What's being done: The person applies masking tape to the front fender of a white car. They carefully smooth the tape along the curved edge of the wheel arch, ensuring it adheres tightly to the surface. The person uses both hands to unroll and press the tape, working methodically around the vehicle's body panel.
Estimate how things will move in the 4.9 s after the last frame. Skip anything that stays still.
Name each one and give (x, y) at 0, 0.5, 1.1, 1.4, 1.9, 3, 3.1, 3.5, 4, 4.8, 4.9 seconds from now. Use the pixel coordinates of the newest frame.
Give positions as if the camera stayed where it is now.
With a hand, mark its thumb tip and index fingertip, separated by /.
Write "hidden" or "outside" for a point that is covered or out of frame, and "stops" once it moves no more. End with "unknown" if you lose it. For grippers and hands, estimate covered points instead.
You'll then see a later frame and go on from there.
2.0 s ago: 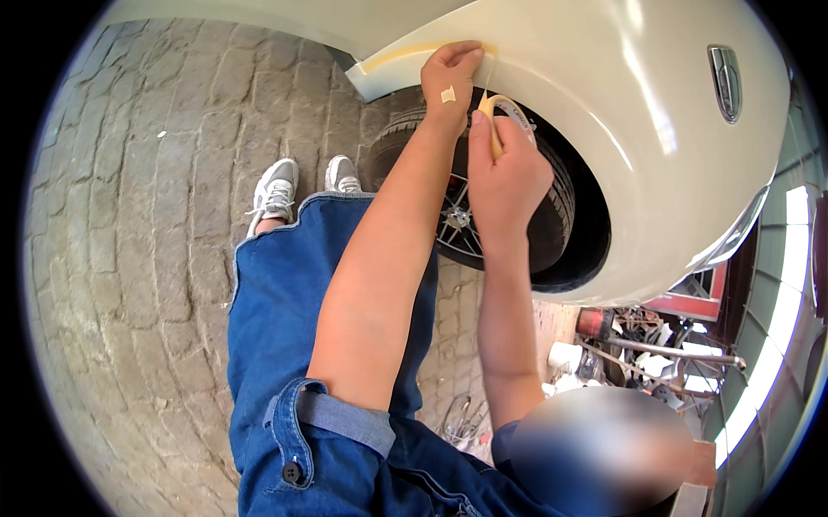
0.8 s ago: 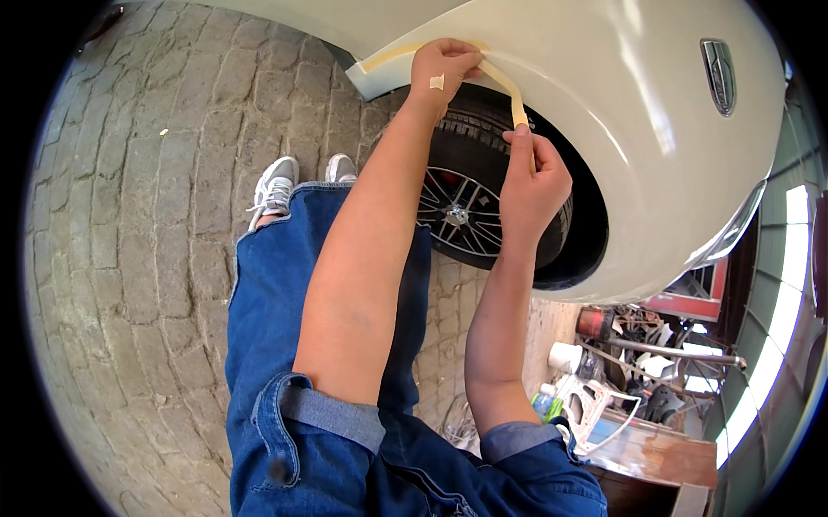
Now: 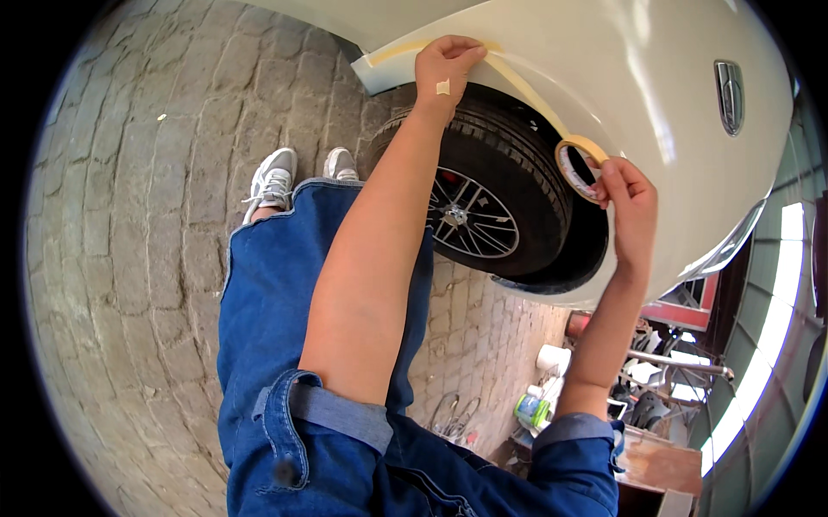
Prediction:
roll of yellow masking tape: (585, 169) (624, 135) (630, 129) (630, 131) (628, 131) (628, 131) (629, 131) (629, 131) (629, 131) (627, 141) (630, 140)
right hand: (604, 161)/(589, 165) (646, 117)/(630, 123) (655, 106)/(641, 112) (654, 108)/(641, 114) (653, 108)/(640, 112) (653, 106)/(640, 109) (653, 106)/(640, 110) (653, 107)/(640, 109) (653, 107)/(640, 110) (655, 121)/(641, 121) (657, 122)/(644, 118)

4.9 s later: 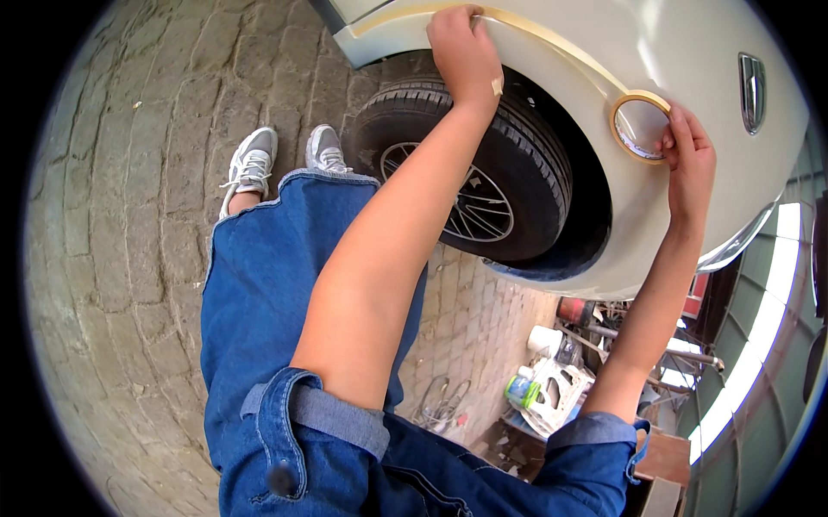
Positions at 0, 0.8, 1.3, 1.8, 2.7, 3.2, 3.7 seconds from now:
roll of yellow masking tape: (643, 127) (688, 170) (698, 178) (711, 167) (709, 167) (704, 159) hidden
left hand: (485, 25)/(475, 12) (489, 63)/(489, 15) (486, 65)/(487, 14) (491, 67)/(489, 15) (489, 66)/(486, 11) (495, 69)/(491, 16) (499, 72)/(495, 17)
right hand: (674, 110)/(659, 104) (684, 161)/(677, 137) (682, 179)/(667, 143) (694, 158)/(682, 122) (701, 166)/(690, 132) (695, 153)/(687, 129) unknown

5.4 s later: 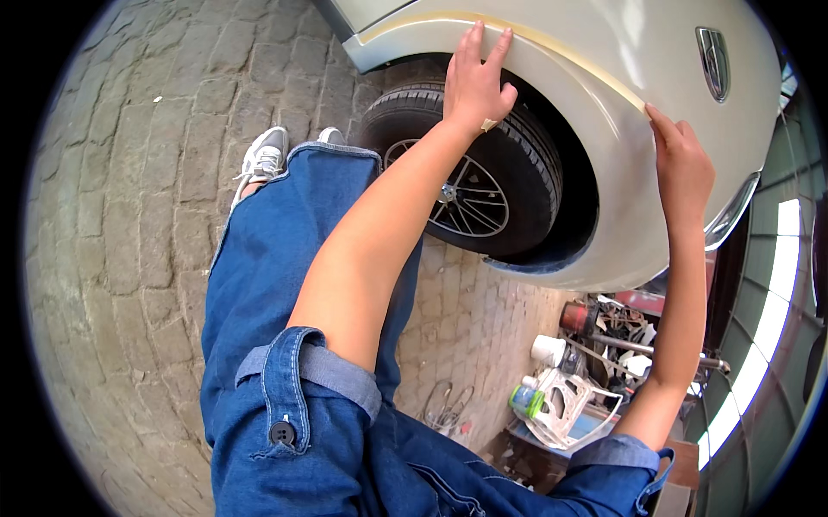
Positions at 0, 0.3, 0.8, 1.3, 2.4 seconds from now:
roll of yellow masking tape: (668, 136) (668, 133) (666, 139) (675, 127) (670, 155)
right hand: (657, 126)/(650, 110) (657, 123)/(650, 106) (657, 131)/(648, 112) (670, 124)/(656, 94) (667, 148)/(654, 120)

